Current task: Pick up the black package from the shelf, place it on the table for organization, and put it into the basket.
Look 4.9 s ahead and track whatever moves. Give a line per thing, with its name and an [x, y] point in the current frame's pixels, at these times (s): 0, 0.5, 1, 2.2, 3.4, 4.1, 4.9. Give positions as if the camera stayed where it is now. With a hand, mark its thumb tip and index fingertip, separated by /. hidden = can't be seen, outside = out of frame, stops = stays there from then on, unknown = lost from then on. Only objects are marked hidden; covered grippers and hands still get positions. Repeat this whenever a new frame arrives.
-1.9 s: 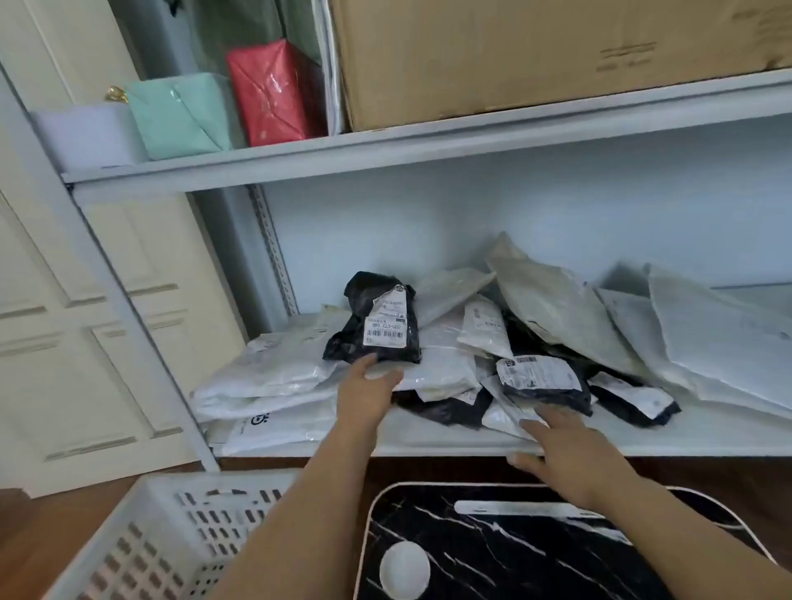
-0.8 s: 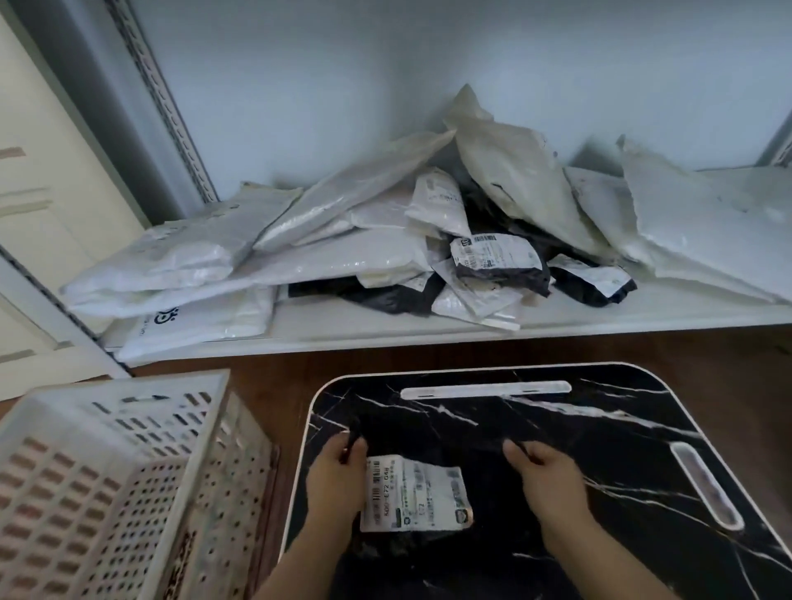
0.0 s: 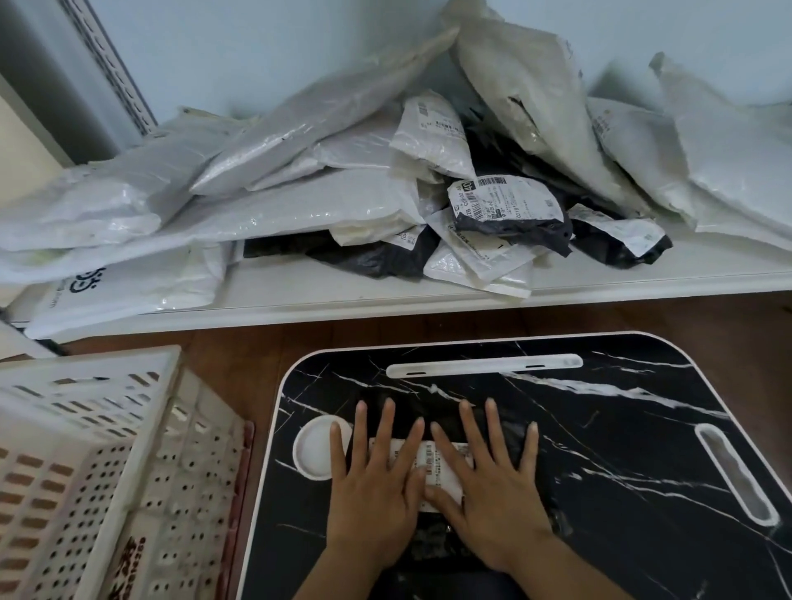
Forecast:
black package with white label: [439, 482] [443, 485] [444, 482] [447, 489] [490, 557] [443, 492] [129, 521]
left hand: [419, 462]/[414, 424] [413, 462]/[394, 429] [390, 431]/[371, 385] [430, 482]/[422, 443] [327, 488]/[331, 458] [362, 446]/[355, 428] [91, 565]/[102, 559]
right hand: [430, 483]/[442, 431] [452, 499]/[466, 443] [495, 424]/[509, 404] [445, 517]/[455, 457] [476, 522]/[482, 424] [483, 528]/[536, 449] [58, 446]/[111, 380]

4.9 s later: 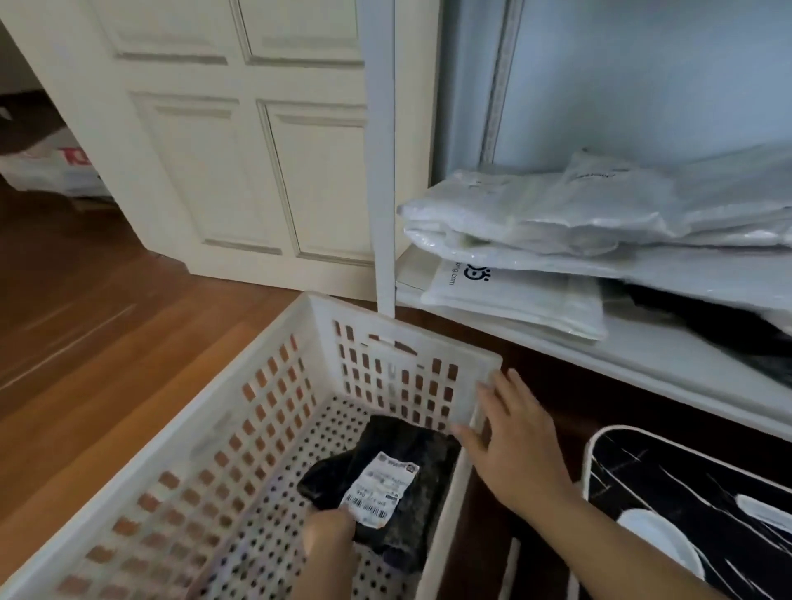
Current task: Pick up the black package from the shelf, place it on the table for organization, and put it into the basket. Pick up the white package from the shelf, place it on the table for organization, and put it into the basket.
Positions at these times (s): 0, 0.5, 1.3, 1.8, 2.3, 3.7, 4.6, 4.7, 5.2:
black package with white label: [386, 487] [388, 493] [427, 523] stops
small white package: [606, 200] [606, 200] [606, 200] [606, 200] [629, 182] outside outside outside outside
left hand: [349, 509]/[348, 505] [358, 507]/[317, 487] [486, 307]/[486, 305] [637, 180]/[566, 207] [660, 206]/[551, 205] outside outside outside outside
right hand: [448, 413]/[474, 367] [418, 426]/[445, 371] [522, 362]/[529, 348] [778, 247]/[787, 200] outside outside outside outside outside

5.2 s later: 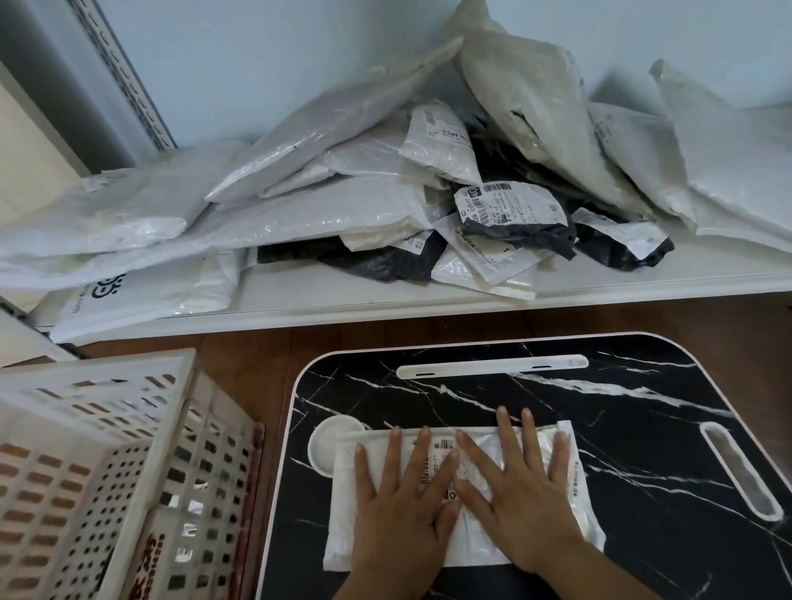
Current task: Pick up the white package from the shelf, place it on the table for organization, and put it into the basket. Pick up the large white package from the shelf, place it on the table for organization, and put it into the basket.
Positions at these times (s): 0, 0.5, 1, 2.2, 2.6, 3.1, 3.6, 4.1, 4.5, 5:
small white package: [458, 497] [462, 501] [391, 510] [142, 540] [154, 529] [63, 552] hidden hidden hidden hidden
large glossy white package: [332, 121] [332, 121] [332, 121] [332, 121] [332, 121] [332, 121] [332, 121] [332, 121] [323, 23] [440, 210]
left hand: [453, 504]/[446, 460] [426, 493]/[379, 401] [305, 428]/[258, 380] [133, 543]/[129, 526] [161, 579]/[151, 514] [95, 436]/[88, 408] [135, 216]/[140, 214] [248, 175]/[252, 97] [178, 68]/[200, 75] [396, 438]/[399, 425]
right hand: [460, 479]/[466, 444] [502, 478]/[521, 415] [450, 502]/[467, 493] [60, 529]/[113, 461] [64, 524]/[112, 469] [60, 496]/[85, 431] [234, 284]/[243, 250] [338, 223]/[339, 204] [377, 224]/[387, 202] [482, 251]/[498, 216]

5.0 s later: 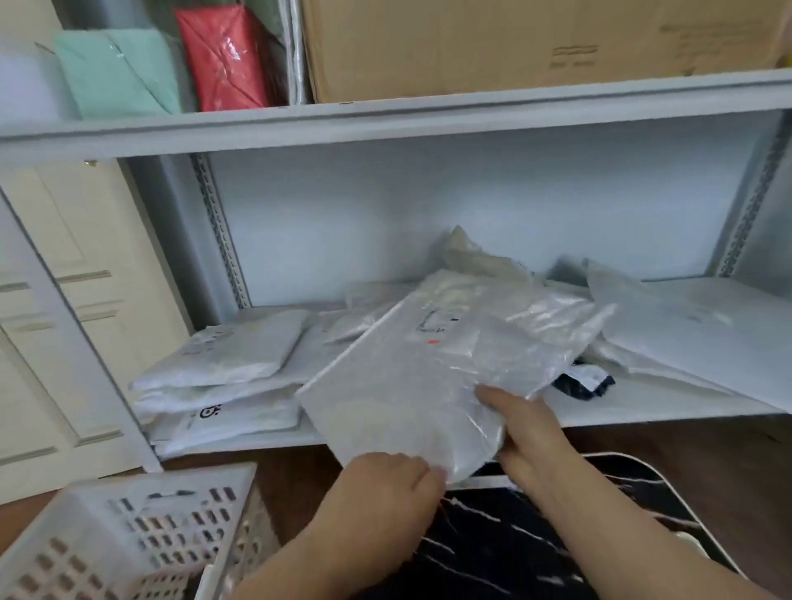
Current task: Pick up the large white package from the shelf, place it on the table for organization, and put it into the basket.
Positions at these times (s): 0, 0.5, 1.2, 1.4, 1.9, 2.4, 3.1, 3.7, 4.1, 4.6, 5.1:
large glossy white package: [445, 365] outside outside outside outside outside outside outside outside outside outside
left hand: [428, 490]/[429, 486] [415, 595]/[384, 532] outside/[452, 564] outside/[451, 570] [455, 567]/[432, 534] [454, 556]/[434, 512] outside outside/[435, 565] [398, 598]/outside outside outside
right hand: [468, 388]/[478, 368] outside/[565, 573] outside/[493, 562] outside/[490, 563] [467, 552]/[463, 512] [460, 559]/[457, 508] outside/[482, 597] outside/[525, 560] outside [228, 576]/[236, 567] outside

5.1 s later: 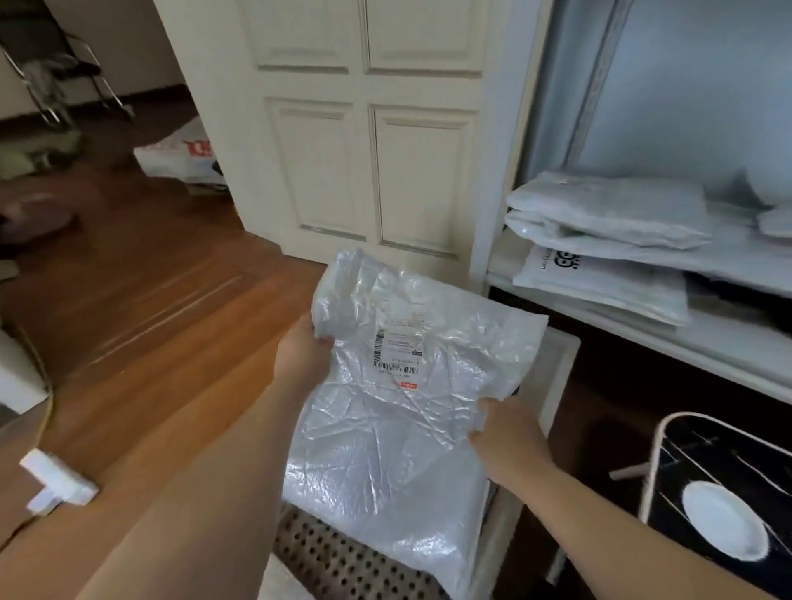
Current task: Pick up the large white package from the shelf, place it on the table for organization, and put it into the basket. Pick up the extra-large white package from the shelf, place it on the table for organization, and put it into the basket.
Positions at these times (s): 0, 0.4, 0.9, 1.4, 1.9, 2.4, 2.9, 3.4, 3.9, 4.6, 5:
large glossy white package: [402, 414] [397, 493] [388, 502] [389, 497] [382, 442] stops
extra-large white padded package: [718, 251] [718, 251] [718, 251] [718, 251] [718, 251] [718, 251] [726, 256] outside outside outside outside
left hand: [324, 334]/[322, 322] [344, 425]/[347, 394] [408, 558]/[389, 469] [406, 565]/[396, 475] [540, 373]/[518, 347] [666, 287]/[694, 218] [760, 248]/[721, 197] outside outside outside outside
right hand: [476, 424]/[473, 405] [460, 526]/[455, 513] [452, 514]/[447, 505] [435, 496]/[431, 483] [597, 390]/[587, 368] outside outside outside outside unknown

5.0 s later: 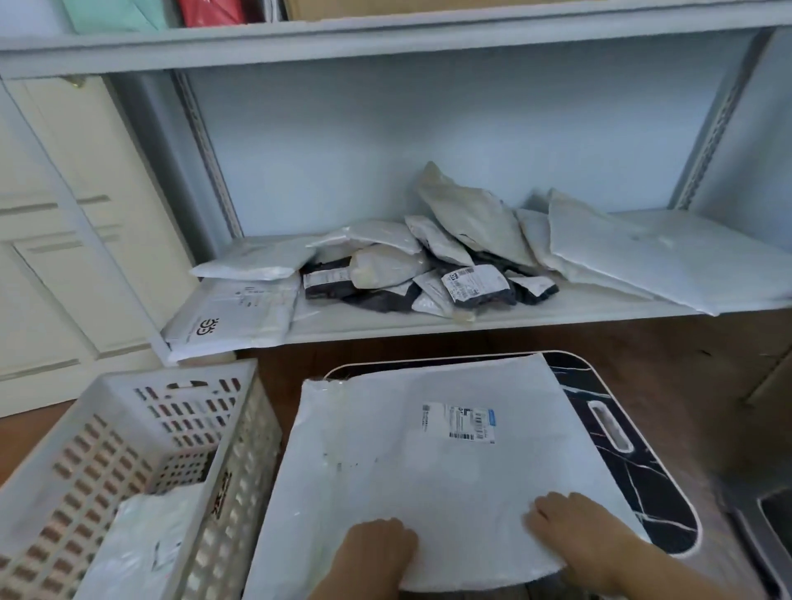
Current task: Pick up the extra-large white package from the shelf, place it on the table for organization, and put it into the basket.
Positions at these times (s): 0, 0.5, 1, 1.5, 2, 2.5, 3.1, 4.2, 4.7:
extra-large white padded package: [439, 476] [440, 460] [439, 447] [441, 436] [439, 447] [438, 440] [461, 448] [466, 447] [455, 420]
left hand: [391, 554]/[393, 533] [431, 471]/[421, 428] [433, 485]/[432, 455] [421, 406]/[415, 388] [411, 414]/[401, 388] [396, 420]/[382, 396] [439, 437]/[428, 408] [445, 452]/[428, 423] [433, 394]/[410, 368]
right hand: [552, 558]/[526, 519] [436, 469]/[445, 439] [438, 466]/[442, 448] [425, 413]/[431, 400] [539, 394]/[579, 404] [544, 395]/[547, 406] [474, 420]/[481, 387] [546, 471]/[560, 441] [456, 379]/[472, 355]

